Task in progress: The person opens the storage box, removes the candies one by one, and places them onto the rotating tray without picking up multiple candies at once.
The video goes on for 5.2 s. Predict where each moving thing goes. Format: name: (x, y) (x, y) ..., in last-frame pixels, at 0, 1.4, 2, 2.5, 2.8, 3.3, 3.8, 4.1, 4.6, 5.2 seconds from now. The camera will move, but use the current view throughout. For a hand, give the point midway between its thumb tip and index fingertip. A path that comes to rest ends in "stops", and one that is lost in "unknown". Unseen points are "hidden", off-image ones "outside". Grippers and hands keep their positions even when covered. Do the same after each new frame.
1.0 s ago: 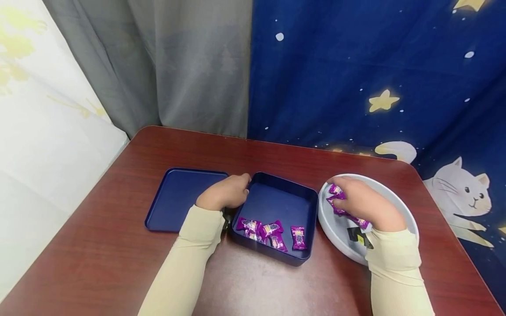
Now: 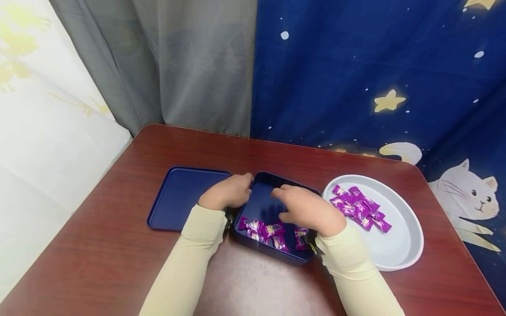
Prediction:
purple wrapped candy: (274, 230) (269, 228) (270, 224) (271, 219) (273, 216) (279, 211) (293, 203) (302, 199) (323, 192) (351, 197)
right hand: (271, 208) (266, 225) (267, 221) (266, 215) (268, 212) (274, 208) (288, 200) (296, 197) (319, 191) (349, 197)

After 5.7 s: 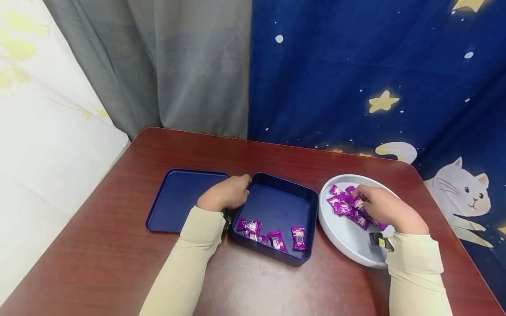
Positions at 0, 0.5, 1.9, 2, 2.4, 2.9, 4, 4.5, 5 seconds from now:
right hand: (355, 201) (358, 203) (356, 204) (355, 203) (351, 201) (335, 201) (279, 203) (268, 205) (255, 215)

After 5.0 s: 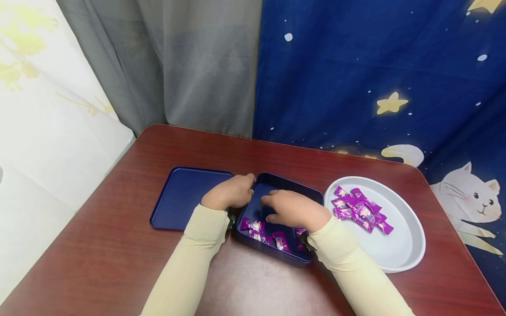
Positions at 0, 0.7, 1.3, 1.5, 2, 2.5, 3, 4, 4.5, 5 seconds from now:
purple wrapped candy: (252, 226) (249, 226) (257, 221) (262, 218) (263, 219) (269, 215) (273, 210) (306, 198) (330, 197) (351, 194)
right hand: (259, 215) (249, 225) (260, 222) (265, 220) (262, 219) (268, 216) (269, 211) (301, 201) (326, 200) (344, 201)

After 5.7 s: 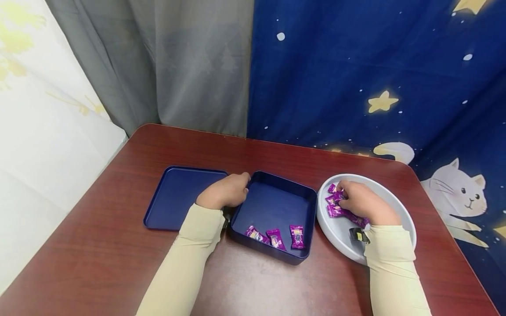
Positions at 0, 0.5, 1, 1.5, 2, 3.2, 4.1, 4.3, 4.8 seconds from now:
right hand: (336, 199) (337, 202) (338, 196) (333, 193) (318, 193) (273, 211) (284, 230) (284, 231) (282, 221)

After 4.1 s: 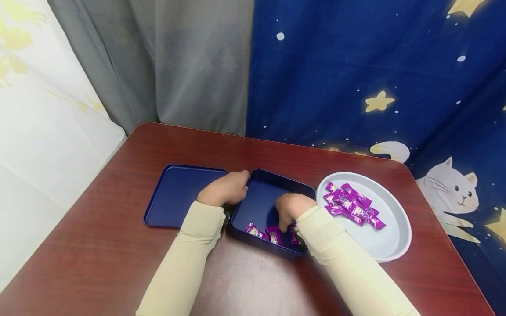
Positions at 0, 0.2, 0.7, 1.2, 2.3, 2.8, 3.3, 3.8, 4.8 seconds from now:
purple wrapped candy: (295, 235) (294, 235) (290, 231) hidden (274, 208) (274, 207) (273, 202) (272, 198) (273, 188)
right hand: (283, 227) (283, 228) (281, 218) (267, 205) (270, 209) (271, 207) (272, 202) (267, 196) (269, 188)

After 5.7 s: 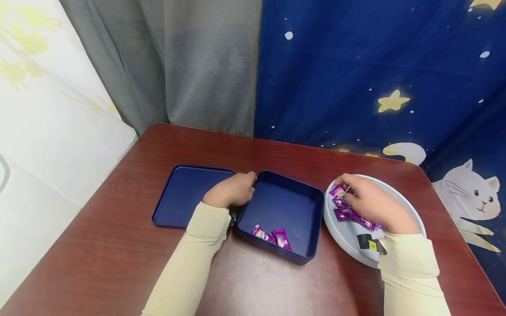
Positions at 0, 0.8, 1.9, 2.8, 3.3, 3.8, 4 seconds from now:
purple wrapped candy: (338, 191) (373, 196) (387, 200) (381, 206) stops
right hand: (336, 190) (369, 196) (383, 201) (379, 201) (376, 203) stops

